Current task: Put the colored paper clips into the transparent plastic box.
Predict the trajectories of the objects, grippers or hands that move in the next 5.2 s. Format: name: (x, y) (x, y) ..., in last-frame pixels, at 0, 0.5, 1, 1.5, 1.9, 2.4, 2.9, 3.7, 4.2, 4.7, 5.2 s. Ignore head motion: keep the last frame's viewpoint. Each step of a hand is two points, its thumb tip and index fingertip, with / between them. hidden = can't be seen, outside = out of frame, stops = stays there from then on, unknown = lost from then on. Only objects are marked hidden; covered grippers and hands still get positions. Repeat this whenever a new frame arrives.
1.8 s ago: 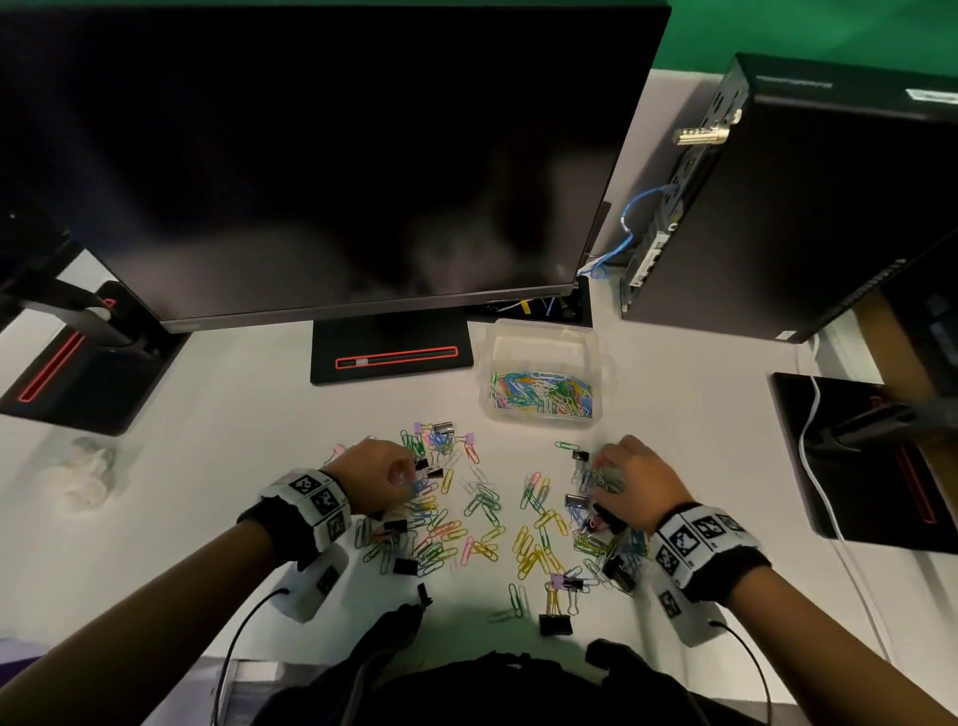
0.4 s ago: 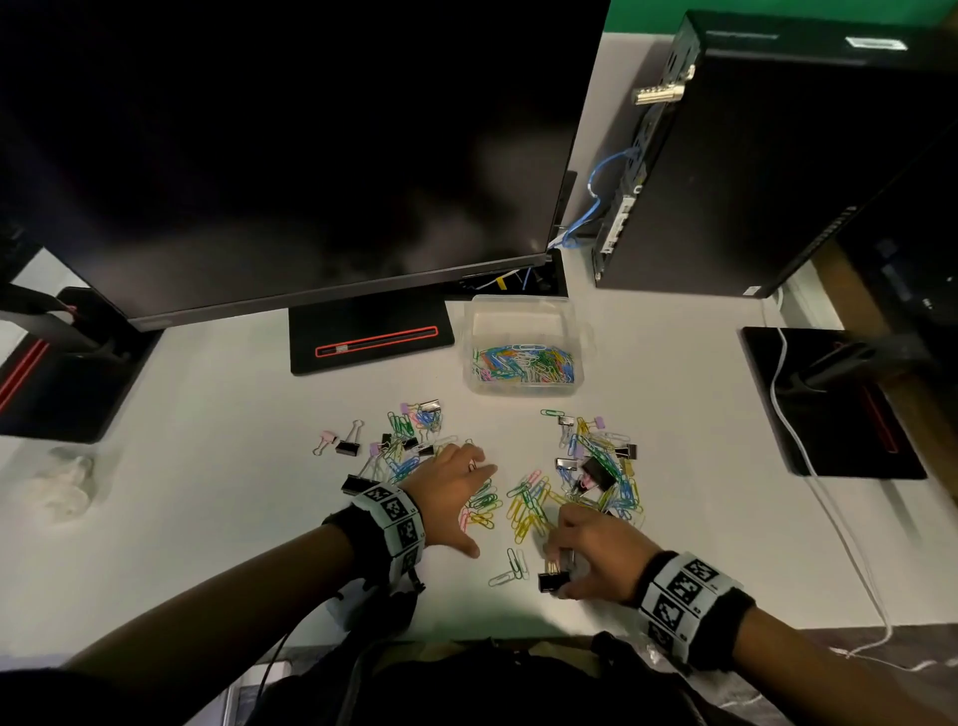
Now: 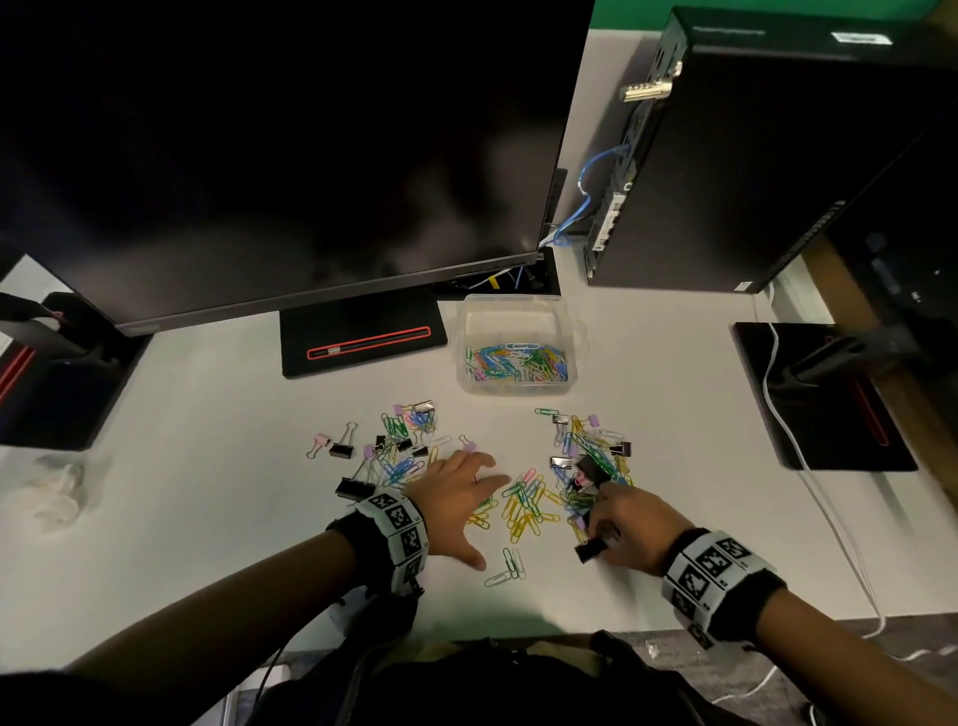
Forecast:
bunch of colored paper clips: (522, 504) (504, 512) (491, 510) (494, 487) (502, 495) (502, 491) (508, 467) (517, 362) hidden hidden hidden
left hand: (487, 564)/(508, 472) (477, 522)/(499, 473) (460, 547)/(478, 471) (491, 518)/(494, 450) (494, 584)/(486, 465) (491, 500)/(484, 465) (476, 464)/(479, 462) (497, 345)/(502, 344) (464, 423)/(478, 415) (403, 507)/(406, 465) (380, 520)/(379, 462)
right hand: (587, 534)/(593, 536) (528, 531)/(504, 464) (527, 562)/(496, 462) (492, 520)/(489, 453) (510, 544)/(484, 449) (500, 521)/(489, 472) (525, 477)/(518, 469) (556, 364)/(532, 366) (536, 436)/(509, 423) (485, 489)/(449, 470) (469, 506)/(431, 495)

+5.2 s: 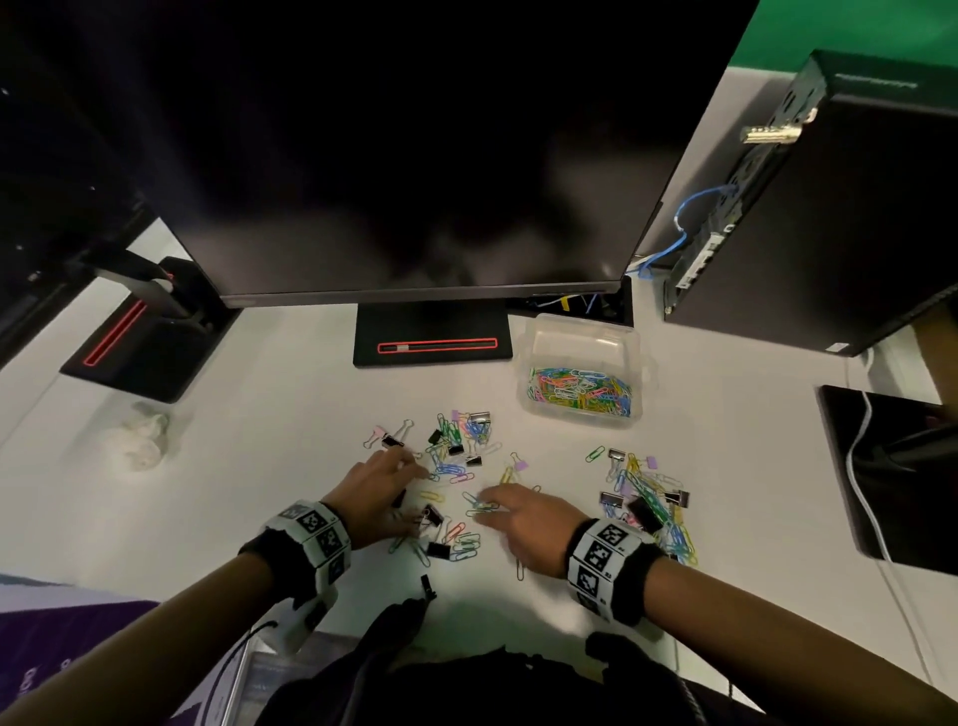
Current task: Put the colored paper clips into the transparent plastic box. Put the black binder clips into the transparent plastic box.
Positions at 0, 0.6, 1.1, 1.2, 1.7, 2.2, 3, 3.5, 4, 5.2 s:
bunch of colored paper clips: hidden (520, 516) (520, 516) (520, 516) (515, 531) (517, 509) (503, 462) (581, 371) hidden hidden
black binder clip: (439, 551) (435, 550) hidden hidden hidden hidden hidden (422, 537) stops
left hand: (424, 522)/(430, 464) (433, 554)/(453, 538) (488, 550)/(503, 469) (498, 551)/(512, 466) (505, 576)/(516, 474) (512, 524)/(517, 481) (506, 472)/(507, 473) (567, 371)/(564, 379) (523, 367)/(537, 362) (432, 435)/(424, 426)
right hand: (512, 526)/(476, 507) (521, 571)/(485, 563) (549, 562)/(556, 465) (553, 559)/(561, 463) (537, 564)/(543, 481) (513, 539)/(522, 494) (576, 503)/(570, 496) (595, 380)/(591, 375) (581, 433)/(567, 418) (466, 473)/(486, 459)

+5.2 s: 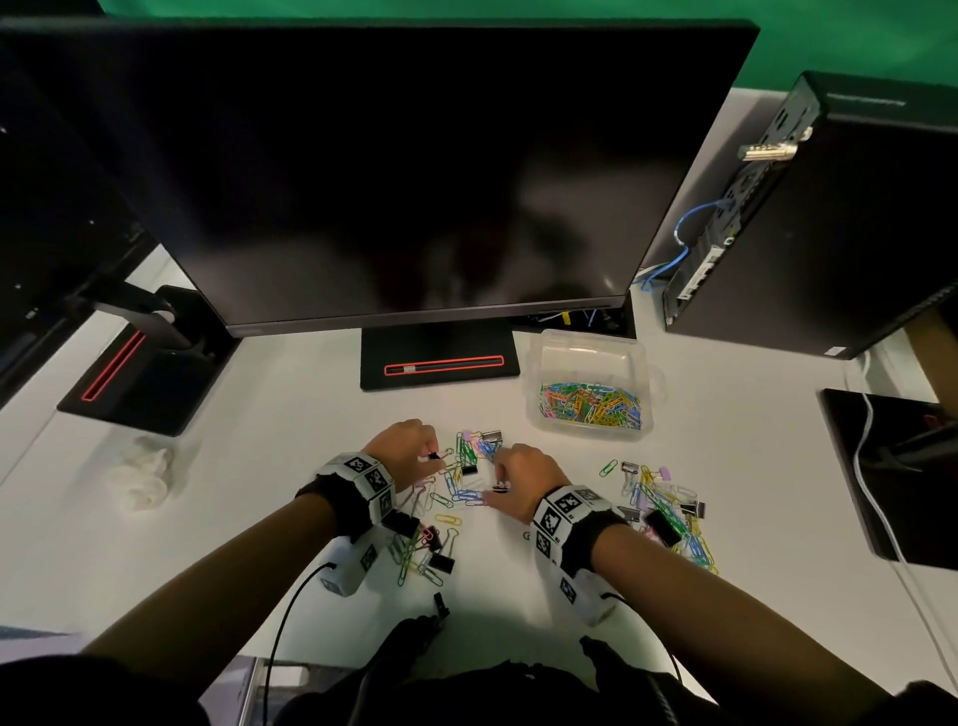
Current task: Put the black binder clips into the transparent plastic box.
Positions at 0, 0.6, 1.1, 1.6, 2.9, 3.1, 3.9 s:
small black binder clip: (489, 437) (489, 437) (489, 437) (489, 437) (582, 457) stops
small black binder clip: (469, 470) (469, 470) (469, 470) (471, 472) (422, 446) (421, 430) (419, 431)
small bunch of colored paper clips: hidden hidden hidden hidden (477, 474) (477, 474) (489, 490)
left hand: (445, 457)/(435, 448) (452, 455)/(451, 425) (474, 484)/(473, 423) (474, 475)/(480, 465) (415, 419)/(423, 418) (419, 424)/(423, 416) (469, 499)/(484, 459)
right hand: (482, 494)/(502, 479) (522, 496)/(503, 474) (576, 475)/(571, 461) (537, 464)/(527, 444) (586, 466)/(590, 454) (549, 468)/(545, 445) (517, 506)/(493, 473)

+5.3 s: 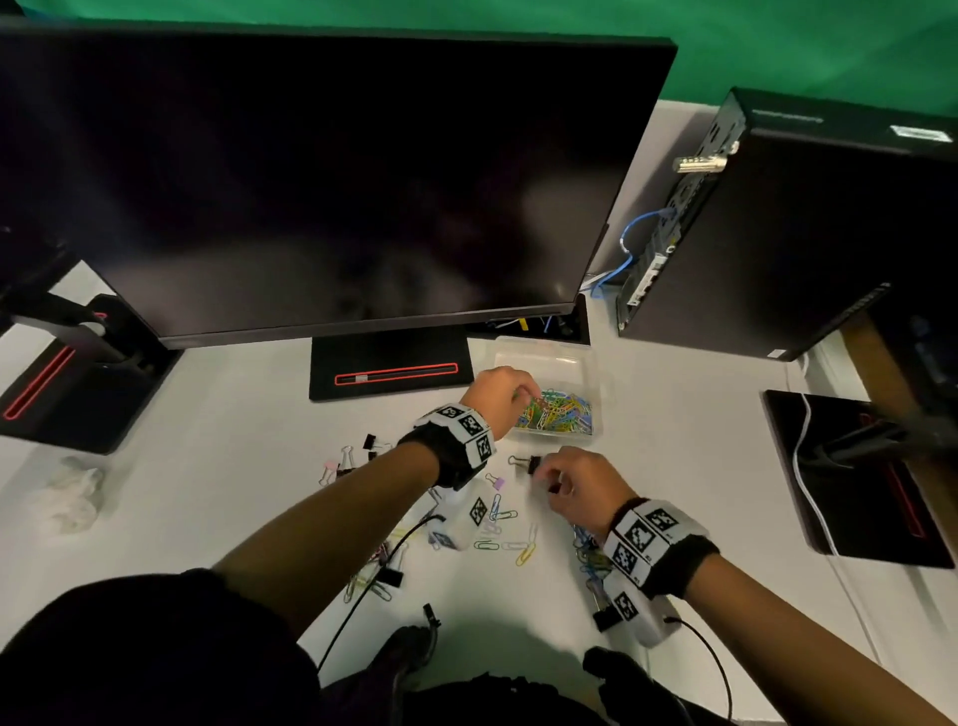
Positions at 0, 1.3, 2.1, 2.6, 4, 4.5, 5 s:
few colored paper clips: hidden (478, 515) (539, 397) hidden hidden hidden hidden
green paper clip: hidden hidden hidden (448, 481) (480, 462) (536, 409) hidden
left hand: (522, 392)/(535, 394) (461, 512)/(479, 519) (525, 395)/(545, 391) (435, 485)/(455, 455) (480, 455)/(483, 456) (517, 405)/(534, 402) (478, 568)/(465, 493)
right hand: (553, 494)/(536, 480) (518, 531)/(519, 523) (569, 453)/(551, 453) (521, 551)/(508, 514) (517, 524)/(517, 517) (532, 520)/(527, 514) (524, 545)/(519, 492)

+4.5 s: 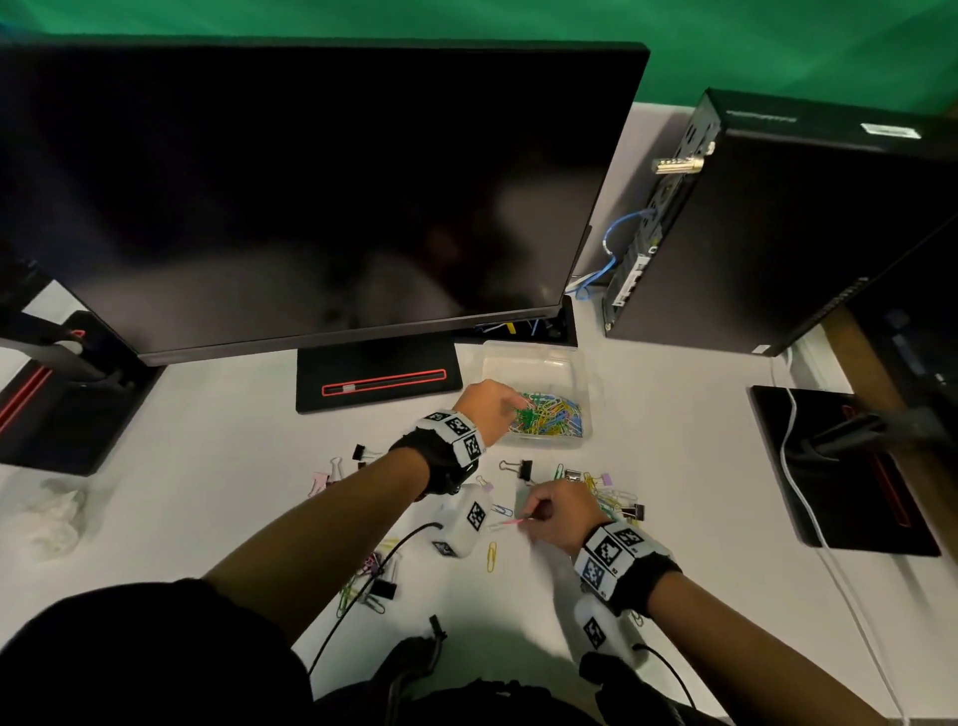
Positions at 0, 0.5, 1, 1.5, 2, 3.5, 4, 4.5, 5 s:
large black binder clip: hidden hidden hidden hidden hidden (588, 539) (588, 539) (588, 539) (551, 526)
few colored paper clips: hidden hidden hidden hidden hidden hidden (615, 551) (605, 554) (588, 537)
left hand: (506, 410)/(523, 406) (472, 576)/(456, 500) (485, 527)/(499, 509) (467, 513)/(479, 502) (468, 498)/(485, 496) (485, 555)/(479, 497) (505, 562)/(512, 517) (557, 577)/(551, 504) (542, 536)/(546, 488)
right hand: (525, 525)/(520, 519) (517, 551)/(511, 497) (516, 536)/(510, 525) (523, 530)/(521, 526) (536, 506)/(532, 506) (627, 595)/(604, 527) (603, 577)/(594, 550) (608, 563)/(603, 556) (582, 553)/(579, 545)

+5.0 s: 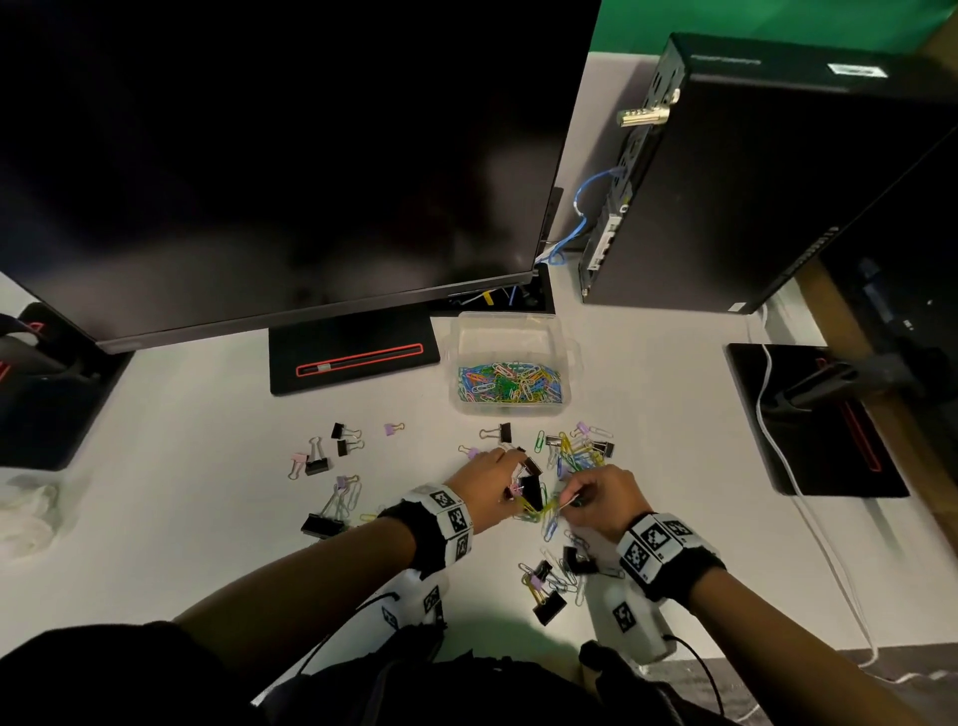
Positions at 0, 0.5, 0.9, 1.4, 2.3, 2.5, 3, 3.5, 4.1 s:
large black binder clip: (530, 489) (514, 487) (490, 476) (426, 465) (417, 455) stops
few colored paper clips: (570, 500) (576, 446) (537, 374) hidden hidden hidden hidden hidden hidden
bunch of colored paper clips: hidden hidden (515, 517) (515, 517) (515, 517) (515, 517) (526, 513) (500, 490) (498, 385)
left hand: (525, 502)/(528, 455) (513, 506)/(530, 466) (499, 481)/(502, 460) (447, 471)/(440, 454) (491, 499)/(492, 460) (486, 497)/(475, 447) (519, 537)/(520, 485) (494, 492)/(504, 486) (504, 400)/(505, 391)
right hand: (564, 515)/(561, 508) (573, 456)/(570, 448) (538, 376)/(530, 368) (602, 477)/(591, 472) (570, 522)/(575, 501) (562, 535)/(563, 484) (524, 541)/(530, 508) (532, 548)/(529, 482) (539, 513)/(533, 509)

